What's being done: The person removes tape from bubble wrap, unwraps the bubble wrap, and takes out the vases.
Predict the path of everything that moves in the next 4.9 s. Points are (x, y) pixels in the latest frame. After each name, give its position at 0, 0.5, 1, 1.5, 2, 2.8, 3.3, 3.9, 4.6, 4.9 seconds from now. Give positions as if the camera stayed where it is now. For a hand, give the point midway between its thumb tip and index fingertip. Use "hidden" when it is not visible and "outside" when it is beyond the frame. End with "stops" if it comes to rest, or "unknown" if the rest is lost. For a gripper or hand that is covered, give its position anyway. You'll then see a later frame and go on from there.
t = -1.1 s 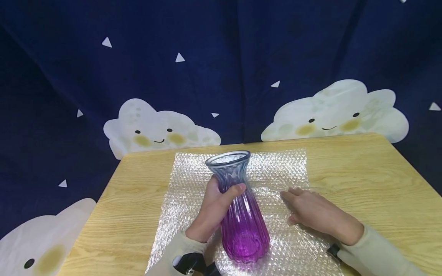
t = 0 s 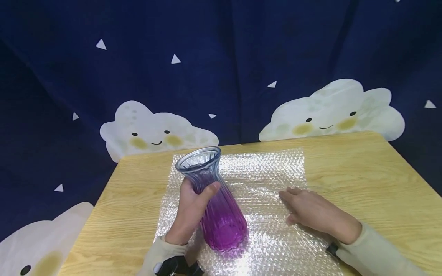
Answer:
blue and purple ribbed glass vase: (215, 202) (206, 197) (201, 194) (196, 191) (189, 186) (171, 180) (163, 176) (156, 174) (147, 174) (140, 174)
left hand: (214, 177) (207, 173) (202, 171) (197, 169) (189, 165) (172, 159) (162, 156) (154, 155) (142, 154) (135, 154)

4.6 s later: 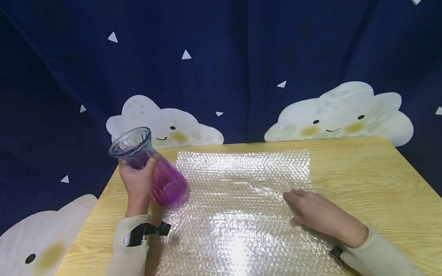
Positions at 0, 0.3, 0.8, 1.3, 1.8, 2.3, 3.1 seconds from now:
blue and purple ribbed glass vase: (152, 169) (145, 168) (139, 169) stops
left hand: (148, 149) (141, 149) (132, 149) (128, 150) (128, 151) (132, 151) (133, 153)

